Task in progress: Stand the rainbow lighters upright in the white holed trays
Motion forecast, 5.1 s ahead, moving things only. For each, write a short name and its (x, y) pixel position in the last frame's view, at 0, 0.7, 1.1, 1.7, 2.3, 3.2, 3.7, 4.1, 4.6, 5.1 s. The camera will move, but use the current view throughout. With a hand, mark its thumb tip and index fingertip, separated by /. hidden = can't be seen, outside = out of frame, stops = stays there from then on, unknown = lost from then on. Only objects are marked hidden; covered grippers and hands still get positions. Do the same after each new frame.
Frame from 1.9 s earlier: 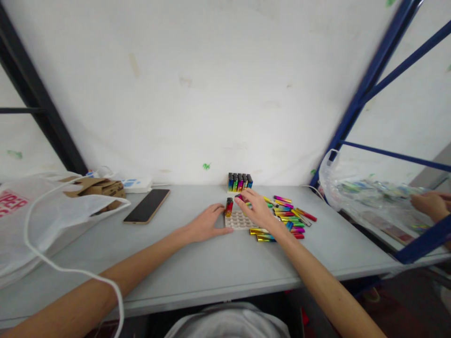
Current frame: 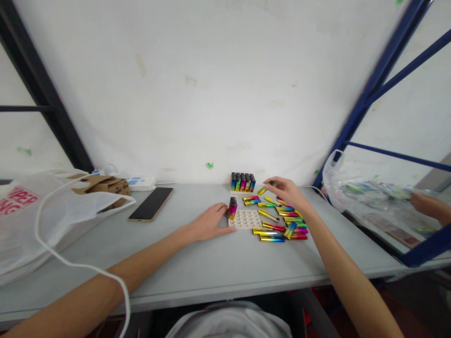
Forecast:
green and gold lighter: (265, 189) (255, 196) (252, 198) (252, 196) (238, 214) (233, 215) stops
silver and gold lighter: (268, 216) hidden hidden hidden hidden (266, 212) (259, 201) (251, 194) (248, 196) (250, 198)
right hand: (265, 184)/(264, 185) (246, 190)/(253, 203) (245, 194)/(250, 205) (245, 193)/(246, 198) (235, 214)/(241, 218) (264, 216)/(265, 215) (256, 189)/(258, 199) (252, 190)/(250, 200) (245, 196)/(248, 203) (244, 196)/(254, 207)

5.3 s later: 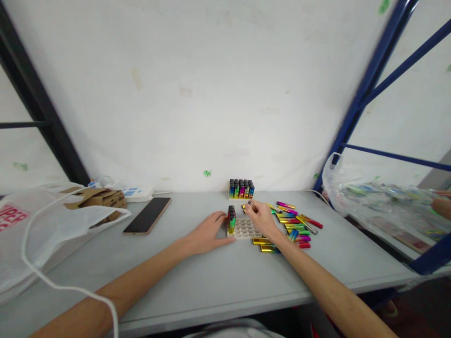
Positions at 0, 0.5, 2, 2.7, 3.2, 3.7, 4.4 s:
silver and gold lighter: (250, 206) (248, 205) (229, 227) stops
green and gold lighter: hidden hidden (272, 206) (261, 198) (253, 203) stops
right hand: (244, 205)/(253, 214) (241, 205)/(248, 214) (270, 191)/(272, 203) (259, 201)/(259, 200) (252, 195)/(249, 204) unknown

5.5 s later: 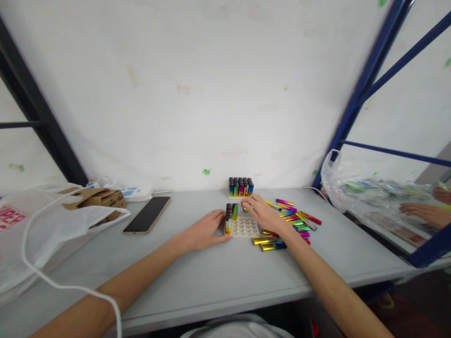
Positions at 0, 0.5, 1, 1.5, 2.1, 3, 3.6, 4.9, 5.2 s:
blue and gold lighter: hidden (254, 210) (258, 199) (252, 194) (252, 204) (243, 208) (237, 215) stops
right hand: (243, 207)/(241, 207) (257, 213)/(254, 210) (255, 200)/(255, 198) (248, 195)/(246, 203) (244, 202)/(250, 211) (239, 208)/(241, 212) (238, 213)/(240, 216) (253, 197)/(253, 198) (245, 202)/(245, 205)

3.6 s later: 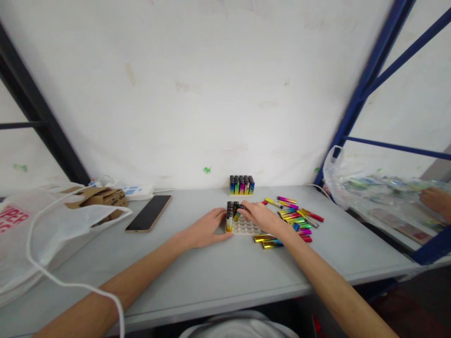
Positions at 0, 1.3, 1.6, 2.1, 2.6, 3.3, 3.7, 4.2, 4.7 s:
red and gold lighter: (263, 203) (259, 197) (250, 201) (252, 200) (248, 203) (250, 205) (250, 204) (241, 214) (237, 215)
right hand: (238, 211)/(241, 214) (253, 194)/(254, 196) (245, 200)/(246, 203) (247, 196)/(247, 202) (245, 195)/(249, 208) (246, 195)/(252, 210) (247, 192)/(249, 208) (239, 204)/(241, 207) (236, 212)/(237, 209)

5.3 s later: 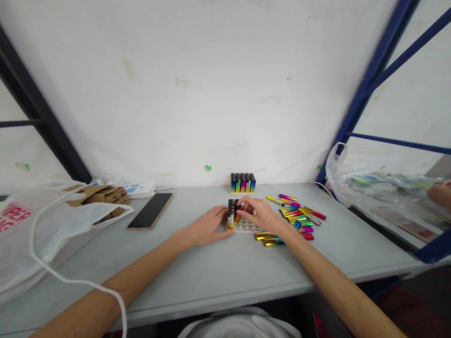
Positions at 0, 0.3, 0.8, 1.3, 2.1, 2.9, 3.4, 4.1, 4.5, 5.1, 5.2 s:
silver and yellow lighter: (275, 201) (274, 200) (273, 199) (258, 190) (257, 197) (256, 201) (248, 208) (239, 216) stops
right hand: (236, 212)/(236, 207) (242, 203)/(239, 200) (276, 198)/(272, 193) (259, 194)/(258, 189) (254, 186)/(258, 203) (253, 193)/(259, 206) (244, 197)/(245, 201) (237, 211)/(240, 210) stops

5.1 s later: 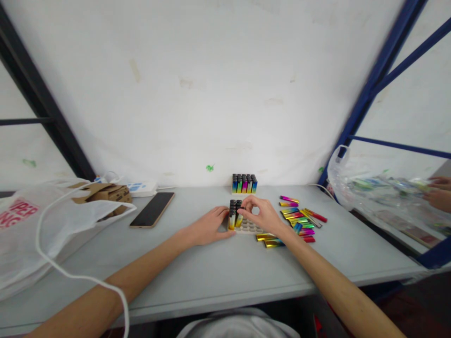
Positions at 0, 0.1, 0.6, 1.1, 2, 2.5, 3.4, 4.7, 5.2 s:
magenta and gold lighter: (289, 199) (289, 199) (289, 199) (276, 197) (255, 195) (254, 193) hidden (253, 198) (239, 218)
right hand: (237, 210)/(242, 209) (238, 210)/(242, 210) (237, 212)/(242, 211) (277, 193)/(277, 189) (252, 196)/(250, 194) (252, 193)/(251, 201) unknown

